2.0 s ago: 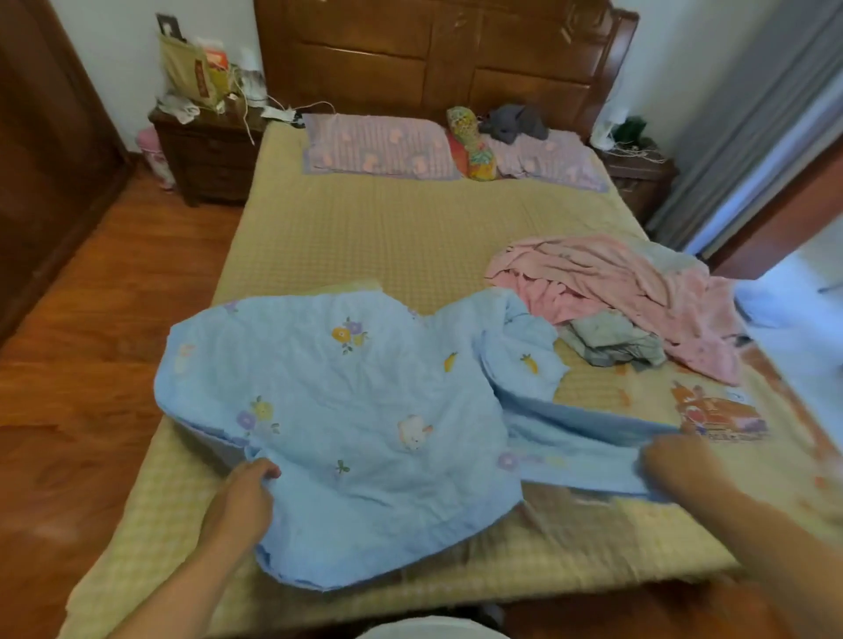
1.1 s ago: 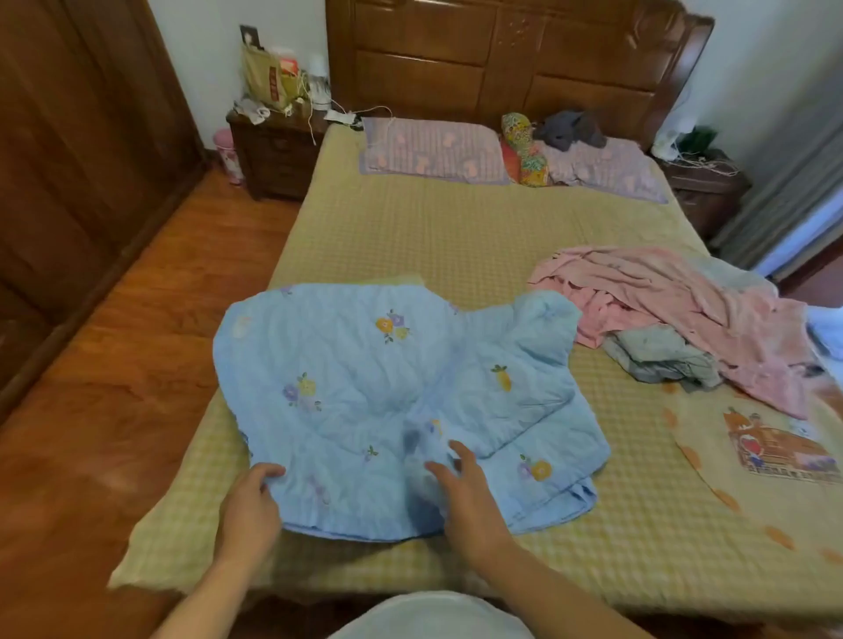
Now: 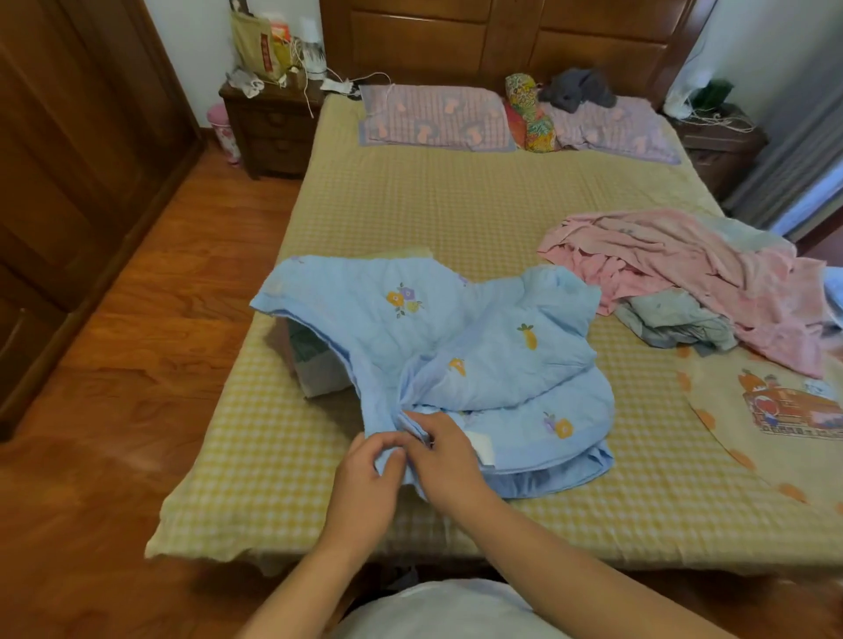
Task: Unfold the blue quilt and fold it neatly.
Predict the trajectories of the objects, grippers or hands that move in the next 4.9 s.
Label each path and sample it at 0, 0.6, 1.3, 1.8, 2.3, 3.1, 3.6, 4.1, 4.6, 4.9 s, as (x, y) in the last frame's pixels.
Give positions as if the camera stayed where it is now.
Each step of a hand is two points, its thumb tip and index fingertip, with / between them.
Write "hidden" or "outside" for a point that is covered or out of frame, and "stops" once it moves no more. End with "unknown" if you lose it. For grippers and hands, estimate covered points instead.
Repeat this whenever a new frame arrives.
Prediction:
light blue embroidered quilt: (448, 362) (431, 368) (421, 372) (419, 372) (422, 375) (412, 394) (414, 387) (422, 379) (443, 363) (485, 347)
left hand: (398, 452)/(413, 440) (380, 441)/(382, 464) (357, 486)/(338, 456) (352, 491)/(311, 477) (361, 504)/(364, 493) (295, 487)/(327, 472) (341, 507)/(352, 479) (357, 472)/(384, 457) (382, 433)/(388, 423) (413, 332)/(423, 329)
right hand: (402, 436)/(392, 417) (401, 454)/(390, 435) (440, 441)/(429, 443) (440, 440)/(430, 436) (447, 443)/(435, 440) (450, 227)/(440, 231) (357, 466)/(346, 453) (363, 468)/(348, 442) (416, 436)/(410, 399) (539, 484)/(538, 478)

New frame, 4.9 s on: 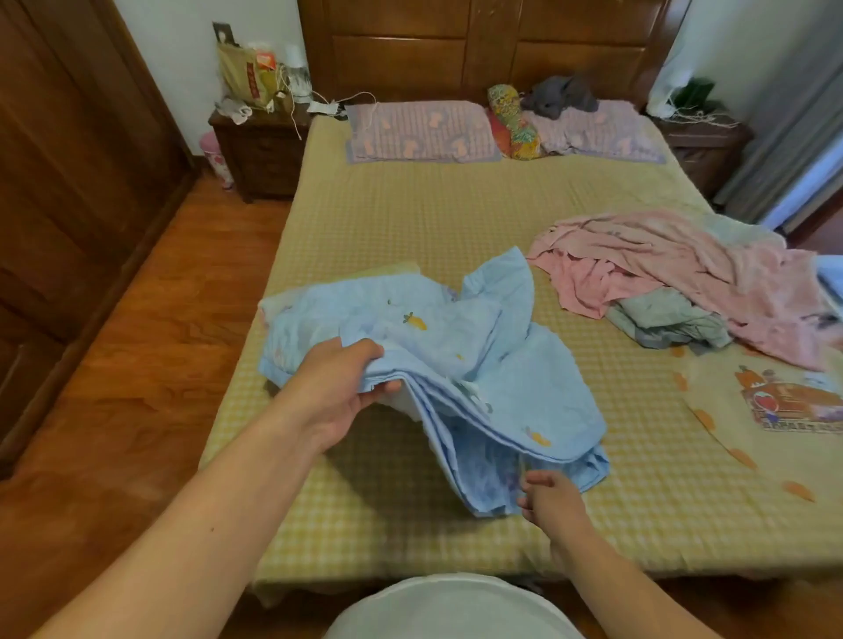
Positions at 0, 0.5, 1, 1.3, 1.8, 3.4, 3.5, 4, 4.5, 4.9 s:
light blue embroidered quilt: (454, 362) (476, 317) (485, 305) (476, 304) (479, 309) (458, 272) (477, 248) (472, 360) (476, 376) (524, 370)
left hand: (382, 351)/(392, 348) (437, 182)/(440, 189) (458, 163)/(461, 171) (446, 160)/(447, 175) (440, 196)/(438, 197) (333, 102)/(341, 102) (301, 92)/(305, 84) (237, 401)/(251, 380) (493, 464)/(465, 444) (488, 366)/(471, 375)
right hand: (527, 497)/(526, 490) (519, 366)/(523, 344) (511, 320)/(513, 303) (501, 289)/(496, 267) (463, 359)/(469, 322) (569, 312)/(560, 308) (623, 236)/(609, 228) (569, 430)/(565, 416) (502, 463)/(493, 446) (597, 406)/(589, 369)

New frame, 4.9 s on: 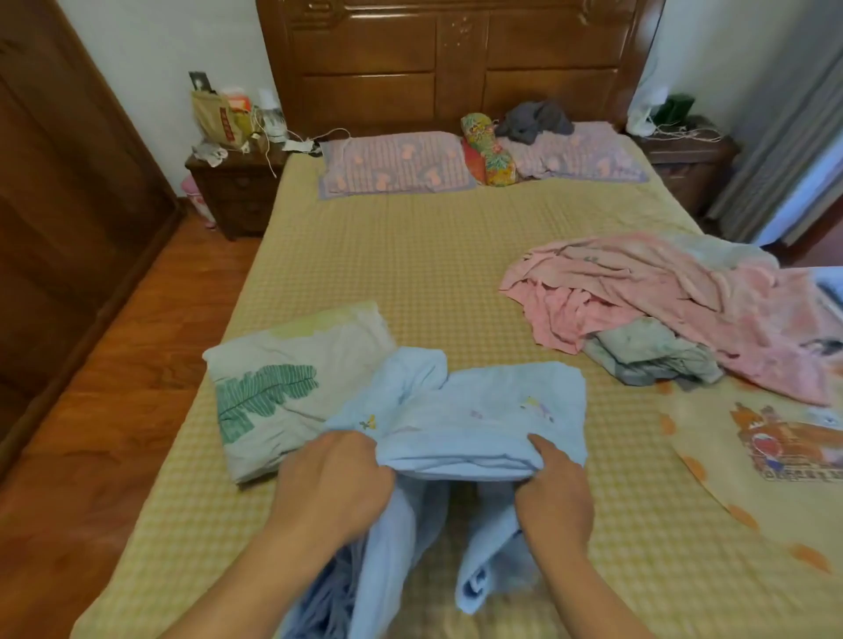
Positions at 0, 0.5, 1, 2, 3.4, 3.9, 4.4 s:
light blue embroidered quilt: (441, 448) (493, 481) (518, 522) (514, 513) (502, 431) (500, 476) (498, 506)
left hand: (380, 454)/(366, 462) (349, 505)/(336, 532) (435, 553)/(415, 586) (433, 525)/(414, 548) (187, 266)/(197, 247) unknown
right hand: (536, 485)/(529, 437) (651, 573)/(632, 548) outside/(592, 634) (544, 585)/(578, 540) (776, 193)/(742, 188) unknown

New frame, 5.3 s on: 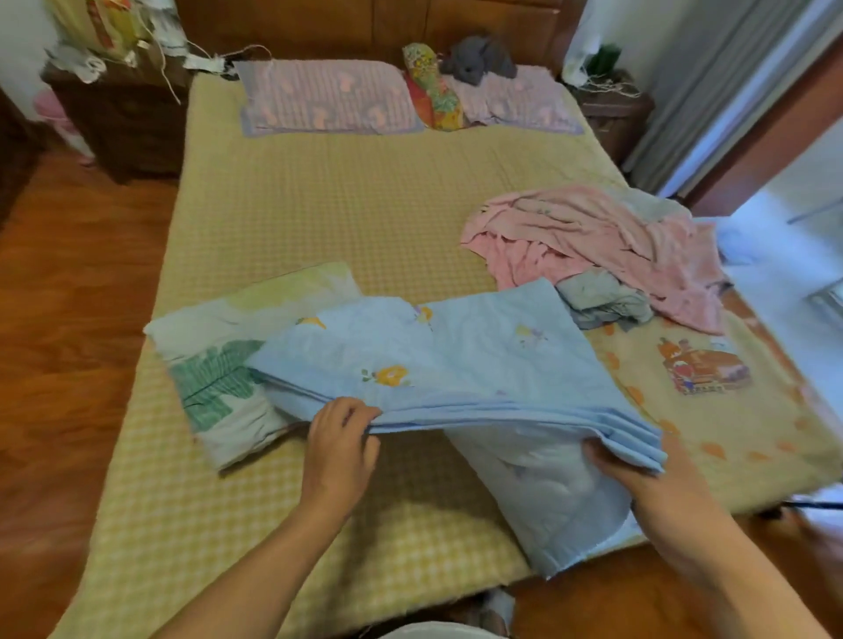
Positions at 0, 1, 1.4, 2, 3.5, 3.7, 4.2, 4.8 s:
light blue embroidered quilt: (481, 389) (490, 393) (547, 405) (663, 427) (689, 460) (683, 467) (697, 455) (709, 445)
left hand: (368, 436)/(374, 417) (370, 394)/(372, 403) (453, 464)/(462, 455) (607, 470)/(625, 418) (530, 440)/(550, 432) (580, 484)/(576, 492) (716, 478)/(700, 469) (605, 498)/(594, 493)
right hand: (588, 445)/(579, 408) (618, 407)/(616, 376) (697, 394)/(695, 360) (810, 367)/(816, 351) (780, 487)/(730, 430) (762, 386)/(761, 413) (692, 509)/(693, 499) (756, 355)/(798, 366)

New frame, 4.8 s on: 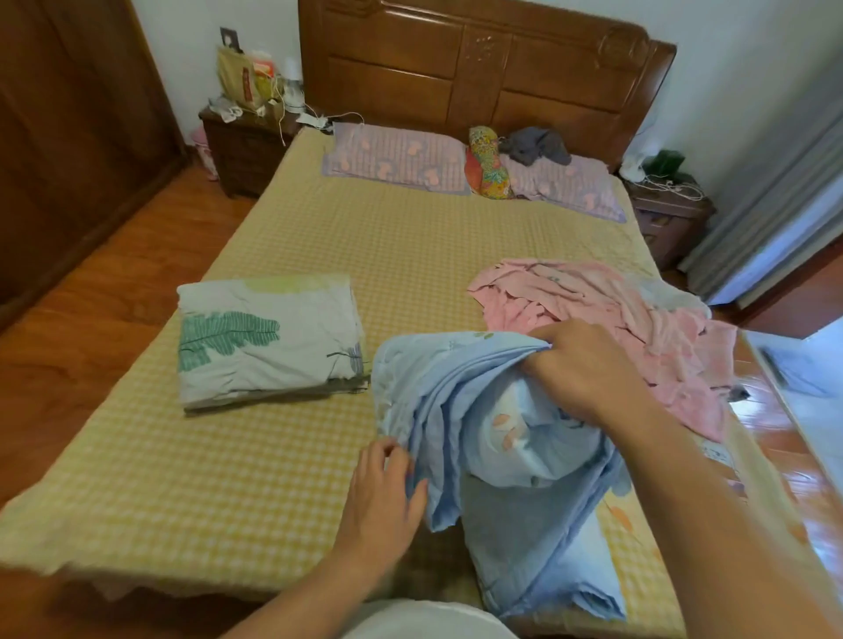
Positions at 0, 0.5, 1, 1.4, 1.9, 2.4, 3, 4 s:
light blue embroidered quilt: (501, 441) (505, 430) (459, 441) (445, 447) (450, 472) (455, 477) (444, 482) (417, 492)
left hand: (424, 483)/(413, 472) (372, 485)/(378, 462) (271, 440)/(281, 449) (285, 502)/(300, 497) (267, 554)/(282, 550) (279, 550)/(290, 567) (293, 583)/(296, 593) (229, 522)/(250, 485)
right hand: (536, 359)/(554, 368) (553, 341)/(570, 352) (561, 467)/(555, 451) (547, 506)/(535, 491) (532, 636)/(537, 609) outside outside outside

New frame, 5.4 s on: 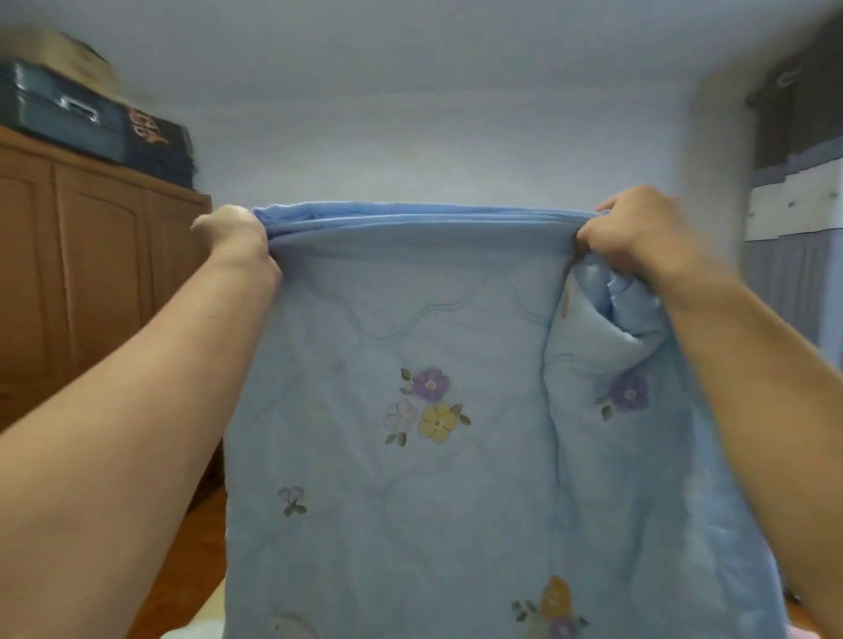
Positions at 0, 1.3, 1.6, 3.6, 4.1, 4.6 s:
light blue embroidered quilt: (474, 441) outside outside outside outside outside
left hand: (217, 214)/(216, 215) outside outside outside outside outside
right hand: (588, 247)/(595, 248) outside outside outside outside outside

